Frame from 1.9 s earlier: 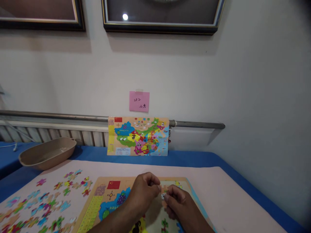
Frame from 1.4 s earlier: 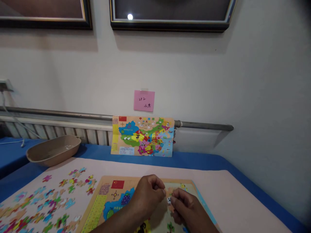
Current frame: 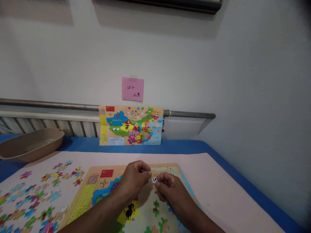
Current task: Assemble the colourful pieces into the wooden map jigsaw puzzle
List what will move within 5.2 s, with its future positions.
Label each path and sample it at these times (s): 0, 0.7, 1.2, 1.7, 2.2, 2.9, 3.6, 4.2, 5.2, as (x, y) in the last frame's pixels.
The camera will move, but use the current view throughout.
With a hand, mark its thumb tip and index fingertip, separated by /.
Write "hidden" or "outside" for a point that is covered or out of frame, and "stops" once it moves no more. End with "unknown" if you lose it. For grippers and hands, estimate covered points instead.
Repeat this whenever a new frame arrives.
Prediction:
jigsaw piece with black-and-white animal face: (155, 181) (155, 180) (155, 181) (155, 181) (154, 180) (148, 187) (155, 181) stops
right hand: (156, 184)/(157, 184) (156, 184)/(157, 185) (156, 185)/(157, 185) (156, 184)/(157, 185) (157, 181)/(157, 186) (151, 192)/(153, 193) (157, 182)/(158, 185) stops

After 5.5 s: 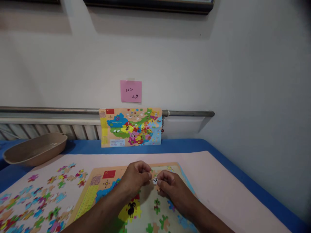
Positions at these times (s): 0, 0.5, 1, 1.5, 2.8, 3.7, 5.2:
right hand: (157, 181)/(159, 185) (156, 180)/(158, 184) (158, 181)/(159, 184) (157, 181)/(158, 183) (157, 180)/(158, 182) (156, 177)/(158, 181) (157, 175)/(159, 179)

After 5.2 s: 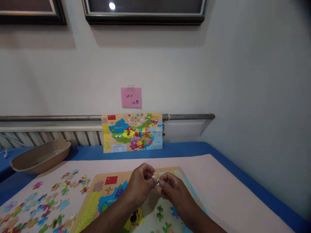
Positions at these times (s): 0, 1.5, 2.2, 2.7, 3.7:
jigsaw piece with black-and-white animal face: (158, 184) (159, 184) (159, 185) (159, 188) (153, 194)
tan jigsaw piece: (155, 178) (157, 178) (156, 178) (157, 181) (152, 188)
left hand: (156, 180)/(153, 173) (156, 181)/(155, 174) (155, 181)/(154, 175) (155, 183)/(154, 176) (148, 191)/(150, 184)
right hand: (159, 180)/(161, 185) (159, 181)/(162, 185) (158, 180)/(162, 185) (164, 178)/(164, 182) (167, 215)/(167, 204)

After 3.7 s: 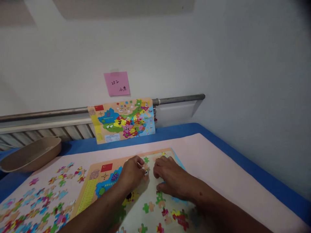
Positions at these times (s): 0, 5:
right hand: (159, 189)/(158, 180) (166, 152)/(164, 153)

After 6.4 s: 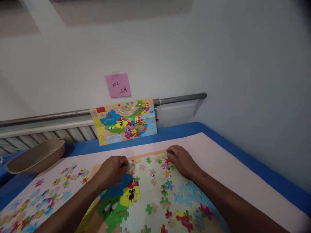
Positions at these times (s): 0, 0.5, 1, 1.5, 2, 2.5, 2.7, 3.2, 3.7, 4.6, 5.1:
jigsaw piece with black-and-white animal face: (153, 177) (153, 177) (153, 177) (153, 177) (153, 177) (153, 177) (153, 176) (152, 174) (153, 171) (152, 164) (151, 164)
tan jigsaw piece: (152, 172) (152, 172) (152, 172) (152, 172) hidden hidden hidden (151, 169) (152, 165) hidden hidden
tan jigsaw piece with white patch: (142, 167) (142, 167) (143, 166) (143, 165) (154, 166) (159, 162) (159, 163) (160, 162) (156, 164) stops
left hand: (124, 166)/(127, 170) (137, 165)/(138, 168) (138, 166)/(139, 170) (137, 167)/(141, 167) (154, 167)/(151, 165) (151, 181)/(148, 178) (149, 180)/(150, 173) (145, 170)/(150, 169) (150, 163)/(150, 165) unknown
right hand: (169, 153)/(167, 155) (169, 153)/(167, 154) (171, 154)/(170, 157) (165, 160)/(163, 163) (156, 166)/(157, 165) (159, 160)/(161, 161) (159, 161)/(161, 161) (161, 161)/(162, 161) (154, 161)/(158, 162) (153, 157)/(156, 160) (152, 156)/(156, 160)

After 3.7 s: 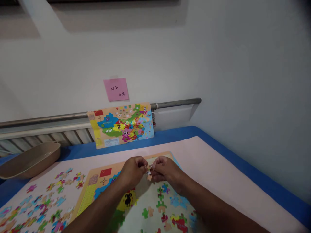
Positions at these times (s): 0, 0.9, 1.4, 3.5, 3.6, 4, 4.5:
jigsaw piece with black-and-white animal face: (149, 174) (149, 168) (148, 167) stops
tan jigsaw piece: (149, 168) hidden hidden (144, 159) (144, 160) hidden hidden
right hand: (151, 165)/(155, 165) (150, 160)/(153, 163) (149, 159)/(152, 164) (149, 162)/(150, 160) (149, 163)/(149, 160) (149, 162)/(151, 159) (151, 166)/(151, 162)

